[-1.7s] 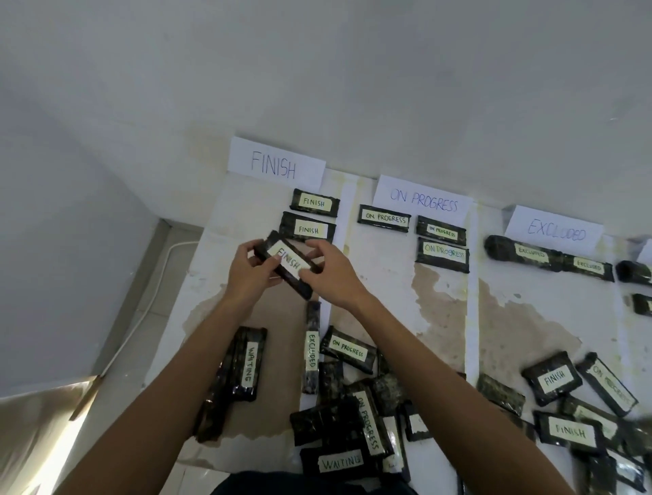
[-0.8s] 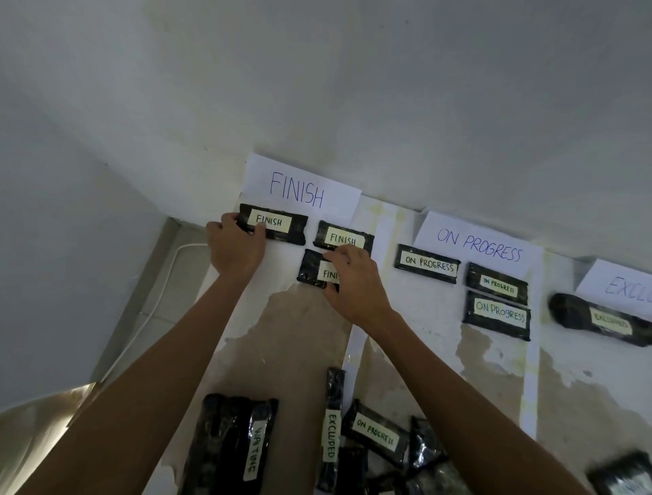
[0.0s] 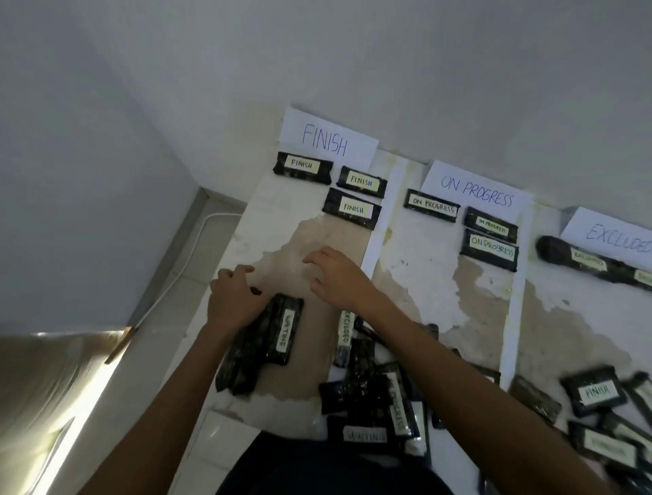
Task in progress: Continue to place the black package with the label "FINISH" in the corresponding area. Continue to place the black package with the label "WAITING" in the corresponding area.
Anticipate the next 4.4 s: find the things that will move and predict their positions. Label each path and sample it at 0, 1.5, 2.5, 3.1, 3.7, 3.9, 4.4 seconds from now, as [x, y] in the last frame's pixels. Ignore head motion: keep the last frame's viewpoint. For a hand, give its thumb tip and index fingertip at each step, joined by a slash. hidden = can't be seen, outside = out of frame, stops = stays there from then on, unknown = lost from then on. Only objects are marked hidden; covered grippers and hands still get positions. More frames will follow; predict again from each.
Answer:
large black package labeled WAITING: [247, 349] [314, 293] [571, 351] outside outside outside outside
left hand: [272, 291]/[251, 270] [288, 293]/[293, 288] [583, 342]/[562, 328] outside outside outside outside
right hand: [314, 279]/[305, 260] [347, 339]/[351, 287] [617, 402]/[643, 353] outside outside outside outside

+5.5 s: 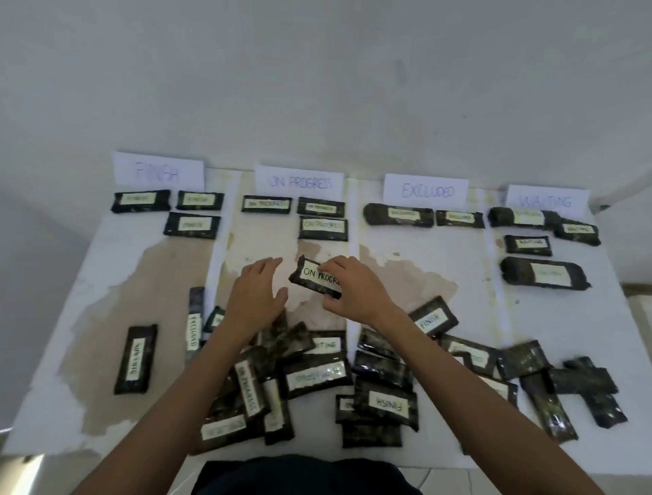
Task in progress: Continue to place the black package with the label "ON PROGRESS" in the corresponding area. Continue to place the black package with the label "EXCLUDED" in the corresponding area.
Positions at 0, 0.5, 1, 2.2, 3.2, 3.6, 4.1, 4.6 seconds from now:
black package labeled ON PROGRESS: [320, 278] [262, 232] [256, 226] stops
black package labeled ON PROGRESS: [215, 319] [215, 319] [215, 319] [291, 262] [311, 249] stops
black package labeled EXCLUDED: [283, 345] [283, 345] [283, 345] [283, 345] [280, 346] [270, 325] [271, 320] [309, 310]
left hand: [283, 289]/[278, 259] [235, 259]/[231, 233] [231, 253]/[228, 227] [258, 272]/[256, 248] [262, 324]/[263, 306] [241, 316]/[252, 310] [258, 330]/[256, 326] [315, 336]/[308, 307]
right hand: [325, 298]/[321, 268] [269, 246]/[263, 225] [264, 240]/[255, 220] [301, 273]/[297, 252] [295, 357]/[282, 329] [289, 321]/[283, 311] [279, 304]/[280, 288] [302, 328]/[308, 301]

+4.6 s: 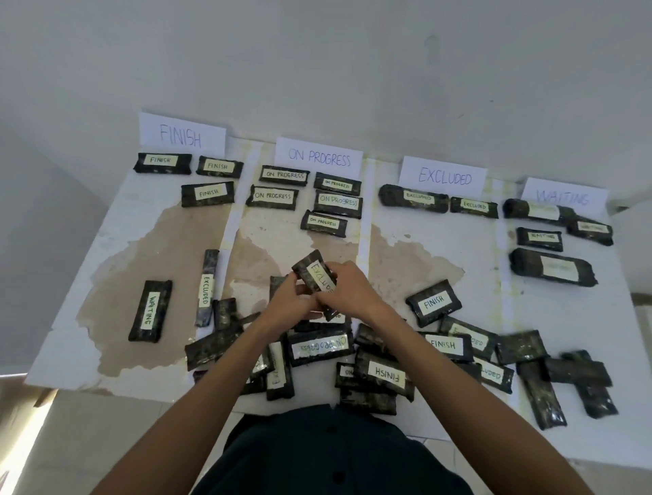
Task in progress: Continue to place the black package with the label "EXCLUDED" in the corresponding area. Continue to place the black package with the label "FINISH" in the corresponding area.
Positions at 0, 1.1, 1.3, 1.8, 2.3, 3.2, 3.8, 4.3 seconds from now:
black package labeled EXCLUDED: [319, 278] [402, 222] stops
black package labeled FINISH: [434, 302] [434, 302] [434, 302] [433, 303] [426, 303] [393, 294] [236, 274] [149, 221]
left hand: [323, 301]/[318, 275] [390, 239]/[384, 219] [389, 244]/[384, 218] [425, 308]/[419, 281] [415, 307]/[413, 275] [384, 314]/[387, 271] [228, 297]/[227, 253] [131, 245]/[135, 211]
right hand: [311, 293]/[318, 270] [410, 232]/[403, 214] [415, 235]/[405, 217] [452, 301]/[438, 276] [440, 299]/[433, 268] [406, 288]/[414, 265] [256, 273]/[260, 249] [194, 239]/[202, 228]

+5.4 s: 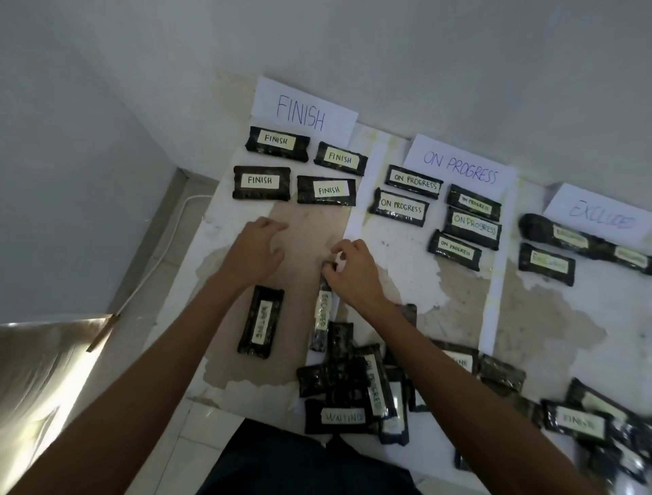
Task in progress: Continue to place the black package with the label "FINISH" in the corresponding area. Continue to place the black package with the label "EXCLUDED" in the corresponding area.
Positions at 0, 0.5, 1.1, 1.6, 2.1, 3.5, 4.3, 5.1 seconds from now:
thin black package labeled EXCLUDED: [323, 308] [325, 285] [483, 348] [627, 396] outside [619, 288] stops
black package labeled FINISH: [578, 421] [578, 421] [578, 421] [578, 421] [578, 421] [578, 421] [581, 371] [381, 267]
left hand: [280, 249]/[285, 223] [293, 300]/[295, 268] [438, 348]/[442, 306] [578, 382]/[585, 344] [597, 345]/[602, 312] [571, 377]/[578, 353] [483, 345]/[487, 315] [316, 272]/[317, 242]
right hand: [325, 261]/[333, 249] [314, 296]/[332, 269] [506, 365]/[487, 340] outside/[635, 393] outside [597, 419]/[584, 380] [593, 378]/[576, 351] [384, 279]/[384, 246]

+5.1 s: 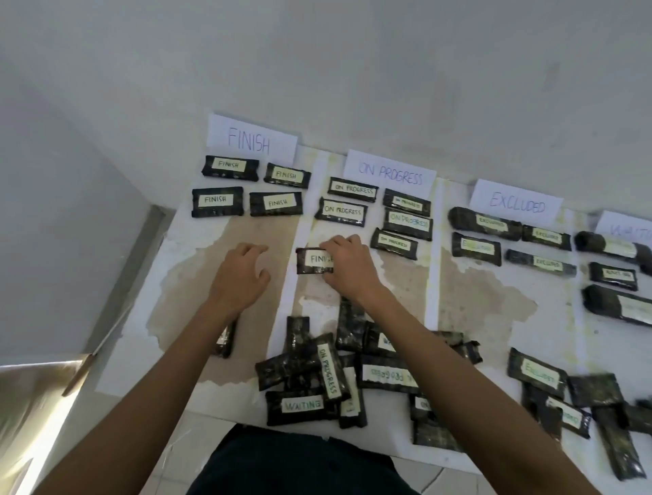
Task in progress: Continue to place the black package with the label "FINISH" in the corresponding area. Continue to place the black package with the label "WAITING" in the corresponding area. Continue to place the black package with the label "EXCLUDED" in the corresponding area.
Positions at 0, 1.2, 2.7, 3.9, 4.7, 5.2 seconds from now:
black package labeled FINISH: [322, 260] [278, 228] stops
black package labeled WAITING: [225, 337] [220, 325] [519, 325] outside outside outside
left hand: [264, 270]/[264, 245] [236, 327]/[222, 301] [498, 309]/[482, 283] [601, 310]/[602, 288] [608, 307]/[596, 282] [585, 354]/[576, 334]
right hand: [325, 270]/[323, 242] [264, 284]/[261, 258] [531, 346]/[526, 312] outside outside [640, 381]/[625, 355]

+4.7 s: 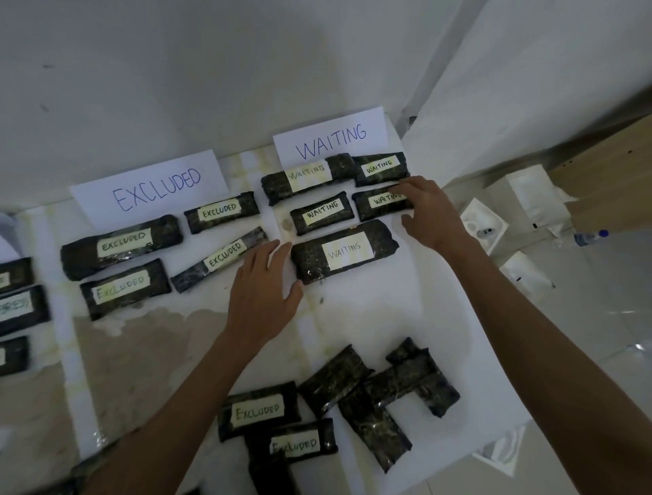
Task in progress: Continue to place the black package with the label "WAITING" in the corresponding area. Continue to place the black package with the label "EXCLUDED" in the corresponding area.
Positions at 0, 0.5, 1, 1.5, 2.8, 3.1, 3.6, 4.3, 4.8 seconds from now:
black package labeled EXCLUDED: [334, 380] [334, 380] [322, 384] [329, 385] [205, 417] [196, 391] [234, 291] stops
left hand: [298, 279]/[285, 246] [281, 369]/[282, 333] [273, 383]/[275, 345] [267, 400]/[274, 370] [182, 414]/[199, 411] [160, 411]/[172, 399] [198, 329]/[190, 295] [193, 368]/[192, 331] [172, 425]/[167, 379]
right hand: [409, 216]/[396, 191] [362, 351]/[340, 327] [350, 387]/[331, 363] [344, 392]/[330, 372] [196, 447]/[203, 391] [205, 424]/[186, 375] [248, 301]/[228, 286] [242, 362]/[221, 336] [271, 414]/[237, 389]

